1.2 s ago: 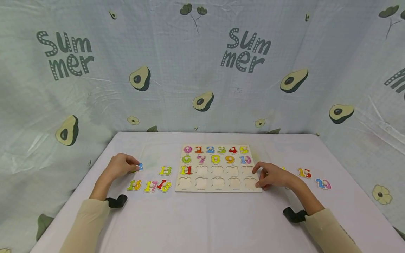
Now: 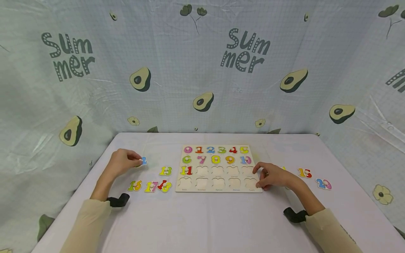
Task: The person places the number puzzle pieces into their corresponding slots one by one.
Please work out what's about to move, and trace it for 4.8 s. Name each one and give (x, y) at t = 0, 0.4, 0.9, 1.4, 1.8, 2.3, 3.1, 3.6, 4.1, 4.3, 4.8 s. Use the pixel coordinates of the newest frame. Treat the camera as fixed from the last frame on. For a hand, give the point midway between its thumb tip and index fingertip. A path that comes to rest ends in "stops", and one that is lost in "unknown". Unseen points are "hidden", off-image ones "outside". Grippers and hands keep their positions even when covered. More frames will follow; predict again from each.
green and blue number 12 piece: (142, 162) (149, 159) (164, 160) (185, 161) (198, 162) (205, 168) stops
left hand: (140, 162) (147, 159) (162, 160) (183, 160) (196, 162) (203, 168) (201, 170) (201, 171) (201, 170) (201, 168) (197, 156)

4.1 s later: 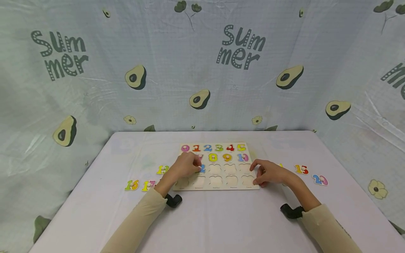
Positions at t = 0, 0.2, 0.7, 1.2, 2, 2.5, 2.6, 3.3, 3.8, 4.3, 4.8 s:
yellow and green number 13 piece: (163, 169) (163, 169) (163, 169) (163, 169) (163, 169) (163, 169) (163, 170) (164, 169) (165, 167) (172, 167) (184, 168)
left hand: (198, 168) (198, 167) (194, 155) (175, 158) (162, 167) (162, 169) (162, 169) (162, 168) (164, 165) (170, 166) (181, 167)

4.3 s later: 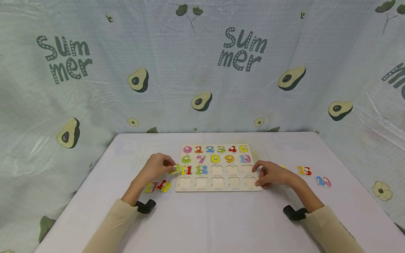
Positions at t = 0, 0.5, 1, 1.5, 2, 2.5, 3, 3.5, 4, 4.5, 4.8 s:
yellow and green number 13 piece: (175, 169) (186, 170) (201, 167) (213, 168) (220, 169) stops
left hand: (173, 168) (184, 168) (199, 166) (211, 166) (217, 169) (216, 169) (216, 170) (216, 170) (215, 168) (206, 168) (198, 169)

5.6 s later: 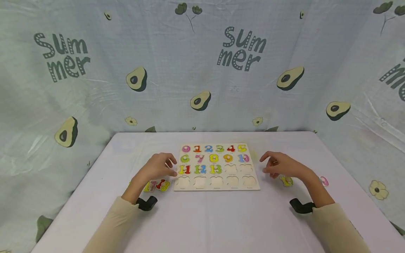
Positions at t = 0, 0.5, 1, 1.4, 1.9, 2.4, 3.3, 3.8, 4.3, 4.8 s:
pink and yellow number 14 piece: hidden (280, 168) (279, 168) (279, 168) (278, 168) (279, 167) (273, 160) (263, 159) (245, 160) (233, 163)
right hand: (258, 167) (275, 164) (276, 169) (276, 169) (276, 169) (276, 168) (270, 161) (261, 160) (244, 160) (232, 164)

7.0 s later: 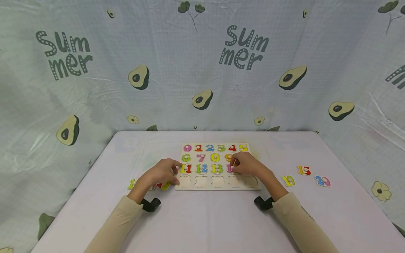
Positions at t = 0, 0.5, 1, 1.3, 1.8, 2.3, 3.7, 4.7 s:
orange and red number 15 piece: (304, 170) (304, 170) (304, 170) (304, 170) (304, 170) (304, 170) (296, 165) (266, 160)
right hand: (229, 168) (230, 167) (248, 160) (266, 157) (292, 157) (301, 168) (293, 164) (262, 160)

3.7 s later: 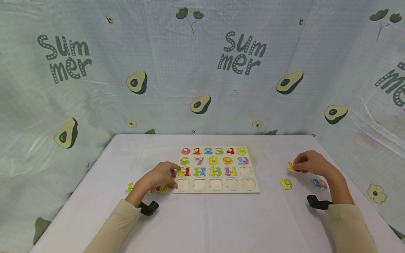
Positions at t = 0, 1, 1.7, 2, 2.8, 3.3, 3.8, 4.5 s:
orange and red number 15 piece: (294, 167) (264, 163) (249, 166) (246, 169) stops
left hand: (178, 178) (177, 178) (177, 178) (177, 177) (177, 177) (177, 177) (176, 172) (143, 168)
right hand: (290, 167) (260, 163) (245, 166) (243, 168) (242, 171) (242, 171) (244, 172) (246, 171)

